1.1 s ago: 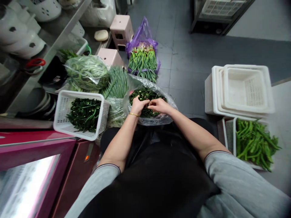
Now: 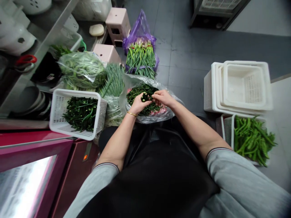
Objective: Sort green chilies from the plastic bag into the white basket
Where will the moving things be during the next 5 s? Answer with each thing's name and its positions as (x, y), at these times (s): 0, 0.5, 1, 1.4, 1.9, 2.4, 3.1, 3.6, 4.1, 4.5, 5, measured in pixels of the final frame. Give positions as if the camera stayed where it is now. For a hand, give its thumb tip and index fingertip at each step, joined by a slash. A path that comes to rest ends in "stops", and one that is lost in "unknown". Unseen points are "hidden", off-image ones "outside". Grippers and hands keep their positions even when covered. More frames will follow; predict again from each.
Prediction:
bunch of green chilies: (145, 97) (124, 96) (135, 110) (125, 97) (138, 106) (133, 100) (131, 98) hidden hidden hidden hidden
left hand: (151, 104)/(149, 100) (137, 97)/(133, 92) (143, 105)/(140, 104) (136, 99)/(134, 97) (147, 105)/(144, 102) (141, 105)/(140, 100) (136, 103)/(134, 97) (74, 96)/(67, 93) (150, 101)/(148, 106) (147, 102)/(145, 104) (149, 104)/(150, 109)
right hand: (152, 96)/(154, 102) (146, 102)/(149, 103) (154, 102)/(152, 102) (152, 103)/(153, 103) (149, 101)/(148, 102) (147, 112)/(149, 111) (150, 101)/(149, 104) (150, 102)/(151, 104) (150, 103)/(152, 104) (146, 99)/(148, 105) (152, 104)/(156, 107)

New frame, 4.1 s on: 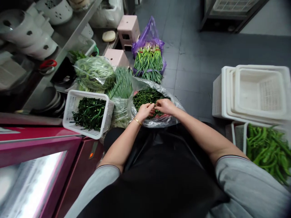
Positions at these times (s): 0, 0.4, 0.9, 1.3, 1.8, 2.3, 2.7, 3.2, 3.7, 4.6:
bunch of green chilies: hidden (149, 109) (149, 114) (148, 109) (138, 102) (144, 105) (138, 104) (148, 106) (136, 104) (133, 104)
left hand: (155, 104)/(153, 109) (153, 106)/(150, 107) (154, 107)/(155, 113) (154, 104)/(151, 107) (147, 102)/(142, 104) (150, 104)/(147, 106) (147, 103)/(143, 104) (156, 110)/(152, 108) (143, 98)/(139, 101) (138, 99)/(134, 102)
right hand: (156, 107)/(158, 107) (152, 103)/(153, 108) (158, 108)/(161, 111) (152, 103)/(158, 112) (151, 113)/(150, 113) (149, 105)/(152, 106) (159, 108)/(161, 108) (151, 107)/(156, 108) (149, 109)/(151, 105) (152, 111)/(152, 111)

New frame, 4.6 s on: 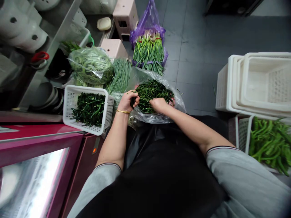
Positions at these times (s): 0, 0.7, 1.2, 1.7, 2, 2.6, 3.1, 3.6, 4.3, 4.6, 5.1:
bunch of green chilies: (133, 99) (141, 106) (139, 100) (140, 101) (136, 102) (132, 101) (133, 98) (142, 97) (135, 102) (137, 96) (135, 98)
left hand: (139, 93)/(135, 96) (147, 108)/(144, 109) (145, 98)/(144, 99) (145, 94)/(143, 97) (140, 97)/(141, 96) (140, 96)/(137, 98) (141, 97)/(135, 98) (152, 96)/(148, 96) (145, 98)/(141, 99) (147, 96)/(143, 94) (142, 101)/(141, 99)
right hand: (153, 106)/(154, 105) (153, 103)/(155, 104) (157, 94)/(156, 94) (150, 101)/(151, 101) (155, 102)/(156, 102) (146, 104)/(144, 100) (144, 102)/(147, 99) (149, 91)/(151, 93) (151, 101)/(153, 97) (148, 93)/(148, 93) (149, 102)/(151, 102)

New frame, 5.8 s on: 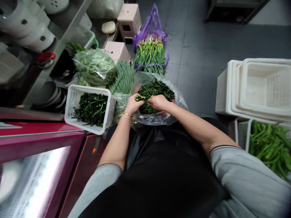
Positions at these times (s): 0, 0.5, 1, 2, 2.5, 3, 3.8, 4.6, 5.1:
clear plastic bag of chilies: (157, 99) (157, 99) (157, 99) (157, 99) (157, 99) (157, 99) (151, 97) (157, 101) (156, 95)
bunch of green chilies: (139, 99) (132, 94) (134, 95) (138, 93) (77, 105) hidden hidden hidden hidden
left hand: (145, 103)/(142, 100) (141, 96)/(139, 94) (142, 96)/(139, 95) (147, 94)/(143, 92) (83, 102)/(81, 103) (83, 93)/(75, 90) (121, 108)/(121, 99) (146, 100)/(145, 90) (159, 104)/(159, 100)
right hand: (148, 104)/(150, 105) (142, 110)/(140, 108) (160, 95)/(158, 91) (152, 107)/(150, 106) (147, 110)/(142, 107) (150, 111)/(143, 108) (159, 88)/(159, 79) (165, 88)/(165, 86) (163, 104)/(165, 105)

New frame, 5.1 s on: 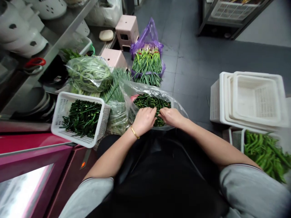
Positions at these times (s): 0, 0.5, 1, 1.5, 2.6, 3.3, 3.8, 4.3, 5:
bunch of green chilies: hidden hidden (145, 98) (144, 111) (147, 113) (144, 116) (144, 115) (142, 110) (139, 98)
left hand: (154, 116)/(155, 111) (153, 104)/(150, 106) (149, 99)/(148, 101) (146, 114)/(149, 112) (151, 105)/(148, 110) (150, 115)/(145, 116) (151, 110)/(147, 115) (142, 99)/(142, 105) (144, 95)/(140, 98)
right hand: (159, 116)/(161, 116) (156, 104)/(161, 105) (160, 108)/(161, 108) (164, 109)/(164, 110) (153, 112)/(157, 116) (152, 116)/(155, 115) (152, 122)/(152, 123) (153, 114)/(154, 118) (149, 106)/(155, 108)

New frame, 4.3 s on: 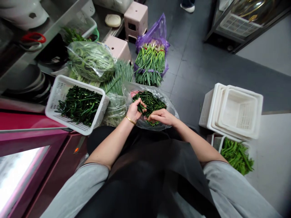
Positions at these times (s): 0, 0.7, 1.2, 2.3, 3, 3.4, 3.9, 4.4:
bunch of green chilies: (141, 107) (140, 96) (140, 97) (136, 97) (137, 99) (143, 105) (141, 114) (136, 113)
left hand: (142, 97)/(142, 103) (145, 93)/(142, 96) (148, 101)/(145, 100) (144, 96)/(141, 96) (144, 102)/(141, 103) (148, 109)/(146, 108) (147, 107)/(143, 110) (139, 106)/(137, 109)
right hand: (151, 112)/(151, 116) (148, 104)/(153, 106) (144, 96)/(144, 98) (148, 107)/(153, 110) (147, 110)/(148, 110) (151, 106)/(151, 111) (148, 111)/(150, 112) (147, 110)/(149, 110)

